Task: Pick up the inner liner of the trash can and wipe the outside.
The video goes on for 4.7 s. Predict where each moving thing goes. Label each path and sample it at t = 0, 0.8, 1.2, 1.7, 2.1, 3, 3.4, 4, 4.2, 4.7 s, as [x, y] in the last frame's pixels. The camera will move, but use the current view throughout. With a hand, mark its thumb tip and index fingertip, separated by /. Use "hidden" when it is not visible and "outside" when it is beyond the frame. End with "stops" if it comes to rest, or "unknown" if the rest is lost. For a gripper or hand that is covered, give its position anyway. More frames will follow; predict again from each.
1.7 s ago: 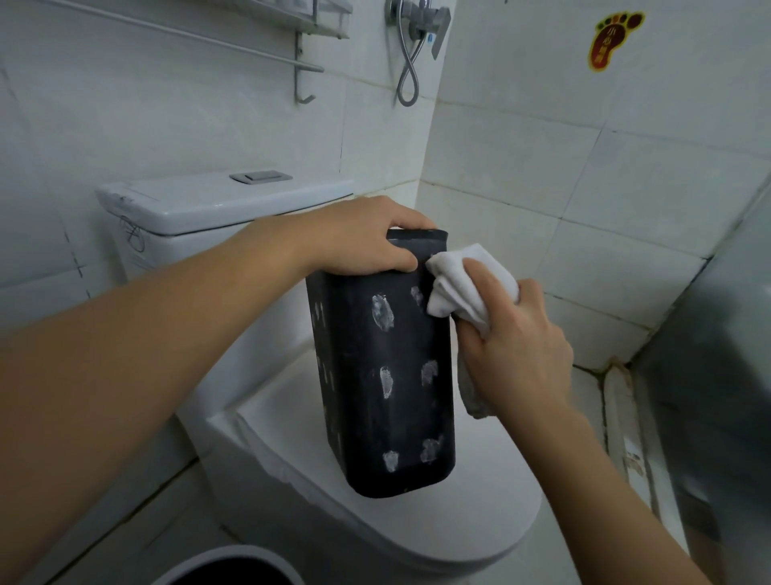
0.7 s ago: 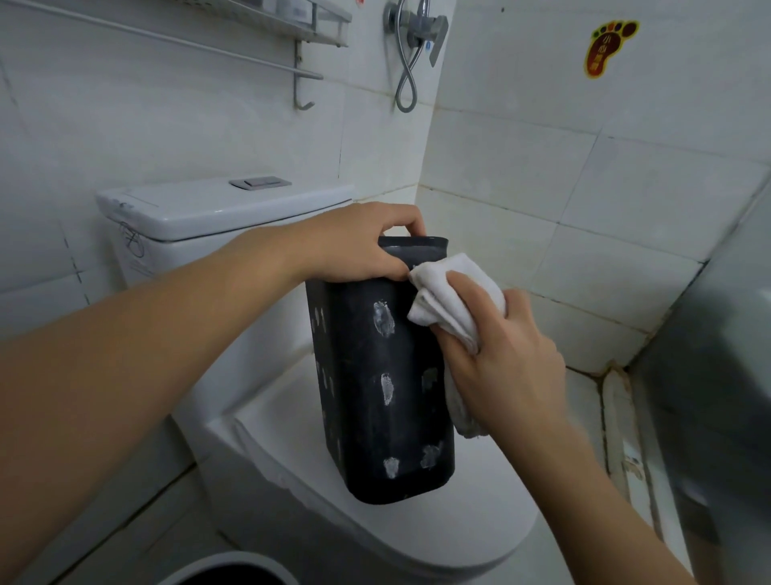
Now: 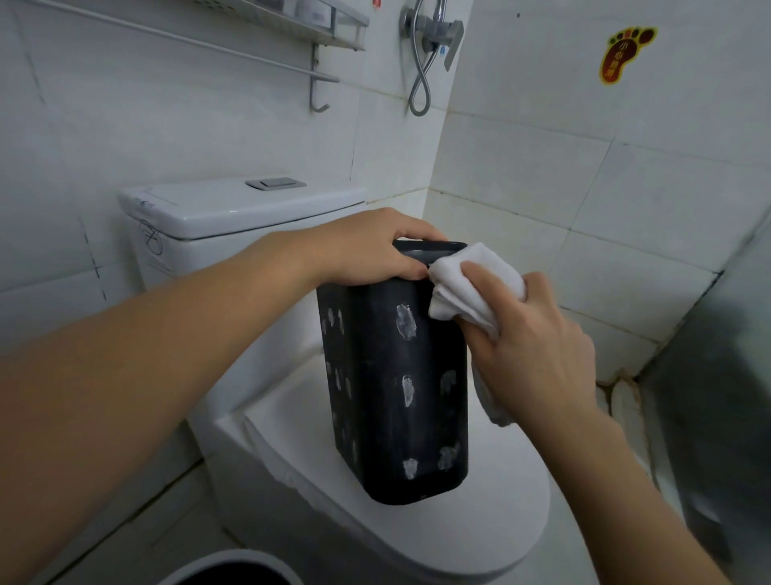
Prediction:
white cloth: [473, 294] [476, 332] [468, 321] [472, 311] [474, 287] [474, 321] [470, 314] [478, 332] [485, 302] [478, 333]
left hand: [425, 271]/[455, 251] [424, 268]/[455, 243] [418, 265]/[453, 242] [418, 265]/[454, 239] [418, 266]/[453, 241] [425, 268]/[460, 242] [421, 266]/[458, 243] [426, 266]/[458, 244] [439, 268]/[469, 244] [434, 254]/[458, 222]
right hand: [463, 318]/[469, 276] [457, 343]/[467, 299] [458, 354]/[464, 308] [471, 346]/[471, 302] [472, 307]/[472, 269] [483, 358]/[477, 321] [476, 355]/[469, 312] [483, 378]/[477, 335] [494, 327]/[485, 293] [493, 383]/[482, 342]

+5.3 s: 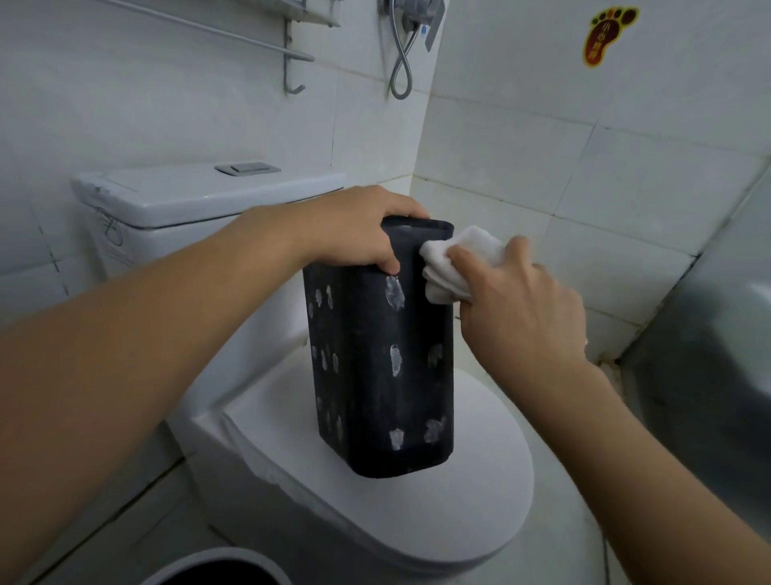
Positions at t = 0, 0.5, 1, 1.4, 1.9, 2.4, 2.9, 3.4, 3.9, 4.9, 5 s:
black trash can liner: [381, 343] [378, 342] [386, 341] [384, 334] [376, 324] [384, 329] [380, 328] stops
white cloth: [459, 267] [448, 270] [462, 274] [467, 318] [463, 340] [460, 322] [464, 330] [460, 336] [457, 324] [457, 298] [453, 295]
left hand: [395, 269]/[433, 220] [391, 269]/[429, 222] [403, 265]/[439, 217] [394, 253]/[427, 209] [398, 309]/[399, 207] [411, 313]/[419, 212] [405, 313]/[413, 210] stops
right hand: [485, 298]/[467, 268] [471, 295]/[456, 263] [474, 292]/[463, 262] [464, 334]/[462, 299] [454, 346]/[456, 314] [464, 360]/[460, 323] [446, 329]/[454, 297] [441, 333]/[450, 307] [438, 325]/[454, 308] [442, 290]/[455, 276] [440, 289]/[453, 275]

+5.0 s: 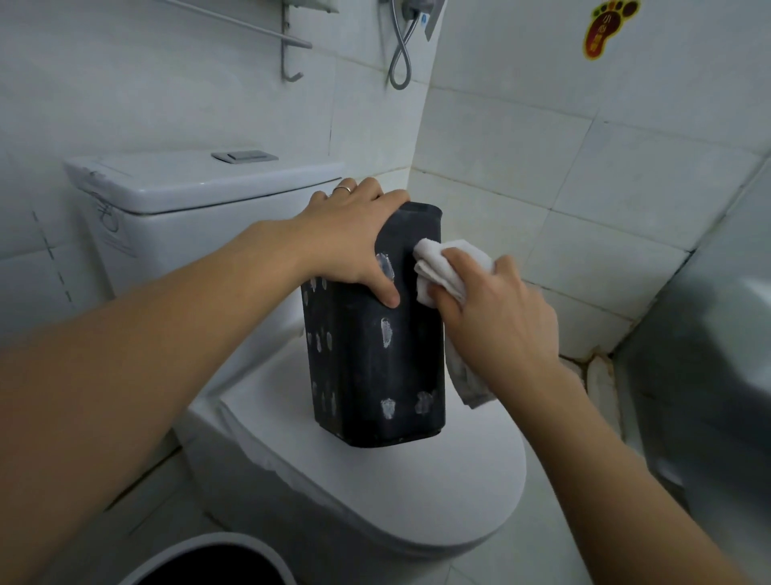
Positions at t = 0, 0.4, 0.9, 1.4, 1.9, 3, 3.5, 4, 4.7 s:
black trash can liner: [373, 320] [371, 320] [375, 318] [368, 306] [361, 305] [366, 305] [370, 307] [366, 308] [363, 308]
white cloth: [449, 285] [449, 304] [454, 346] [455, 342] [437, 337] [447, 342] [451, 357] [448, 372] [461, 364]
left hand: [400, 307]/[407, 201] [395, 305]/[404, 202] [400, 302]/[406, 202] [403, 315]/[407, 197] [391, 314]/[393, 198] [402, 316]/[400, 204] [412, 316]/[411, 202] [407, 314]/[404, 197] [397, 317]/[392, 197]
right hand: [437, 278]/[450, 264] [434, 299]/[445, 281] [441, 356]/[452, 330] [438, 338]/[445, 306] [421, 336]/[431, 315] [432, 338]/[440, 318] [435, 353]/[449, 337] [432, 375]/[448, 355] [446, 361]/[461, 345]

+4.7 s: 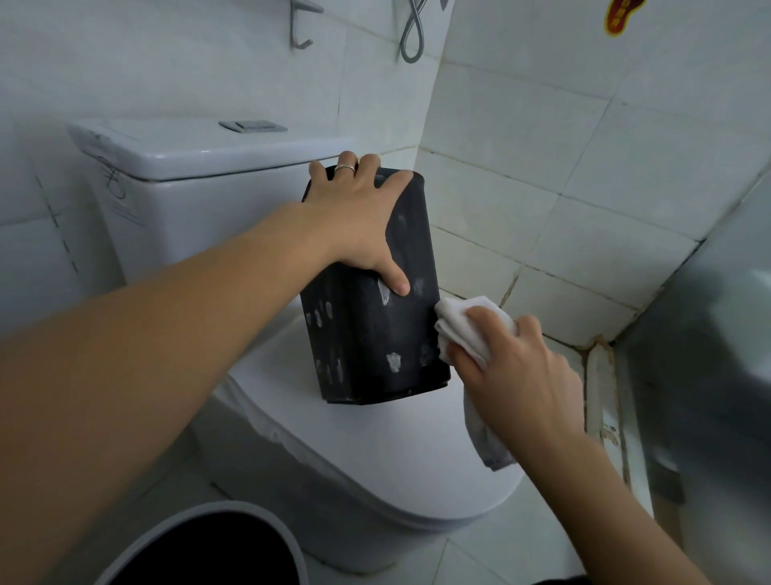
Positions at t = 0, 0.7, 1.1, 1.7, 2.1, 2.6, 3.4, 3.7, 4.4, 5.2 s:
black trash can liner: [373, 285] [376, 284] [375, 284] [377, 285] [376, 284] [378, 285] [384, 287] [387, 287] stops
white cloth: [472, 343] [447, 340] [454, 344] [457, 349] [457, 339] [459, 308] [476, 324] [478, 327] [478, 358] [446, 356]
left hand: [409, 294]/[406, 171] [415, 293]/[418, 175] [415, 292]/[418, 174] [417, 295]/[420, 176] [413, 296]/[418, 174] [415, 295]/[422, 173] [407, 220]/[410, 159] [402, 277]/[417, 167] [423, 278]/[406, 172] [418, 277]/[397, 178]
right hand: [457, 339]/[472, 324] [438, 354]/[453, 331] [443, 359]/[458, 336] [441, 359]/[459, 337] [442, 354]/[458, 332] [451, 306]/[453, 287] [459, 320]/[468, 303] [461, 324]/[472, 309] [464, 360]/[470, 326] [442, 378]/[447, 351]

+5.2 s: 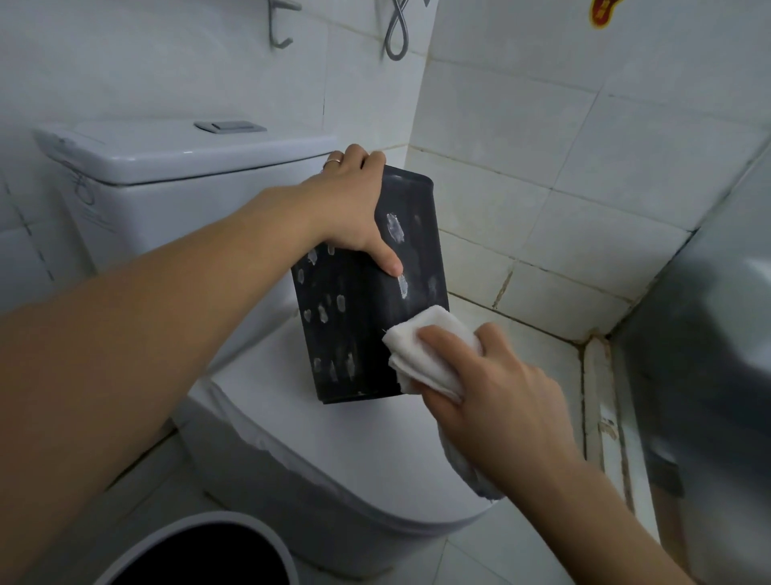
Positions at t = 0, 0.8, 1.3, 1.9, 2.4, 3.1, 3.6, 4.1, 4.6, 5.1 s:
white cloth: [430, 357] [460, 333] [462, 337] [466, 359] [463, 360] [457, 360] [454, 360] [463, 349] [446, 336] [449, 346]
right hand: [425, 380]/[431, 352] [447, 338]/[458, 316] [445, 341]/[457, 322] [446, 356]/[456, 321] [455, 341]/[461, 307] [448, 355]/[451, 324] [446, 361]/[448, 327] [456, 344]/[459, 323] [437, 340]/[444, 310] [441, 350]/[443, 315]

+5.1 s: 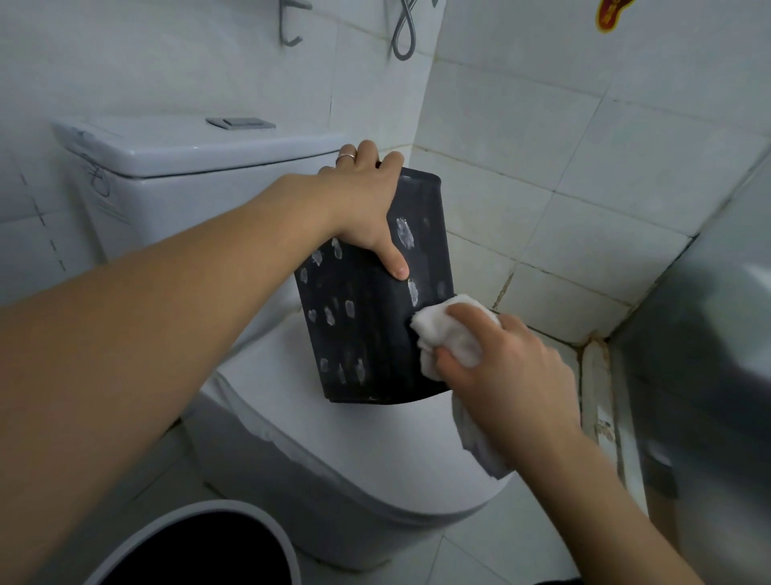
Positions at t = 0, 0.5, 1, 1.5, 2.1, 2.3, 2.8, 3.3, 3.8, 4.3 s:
black trash can liner: [375, 281] [376, 287] [373, 288] [371, 289] [379, 292] stops
white cloth: [452, 341] [450, 322] [438, 329] [438, 327] [439, 318] [447, 296] [452, 308] [466, 308] [471, 313] [463, 308]
left hand: [406, 283]/[389, 183] [401, 261]/[409, 187] [402, 265]/[406, 191] [401, 265]/[400, 193] [411, 269]/[413, 192] [415, 270]/[416, 195] [410, 268]/[412, 193] [410, 270]/[411, 196] [410, 273]/[412, 194] [404, 269]/[405, 191]
right hand: [444, 345]/[447, 311] [441, 321]/[443, 295] [433, 327]/[433, 294] [437, 321]/[441, 301] [434, 314]/[436, 288] [441, 290]/[445, 269] [451, 300]/[451, 279] [466, 304]/[469, 286] [464, 300]/[469, 296] [461, 305]/[462, 286]

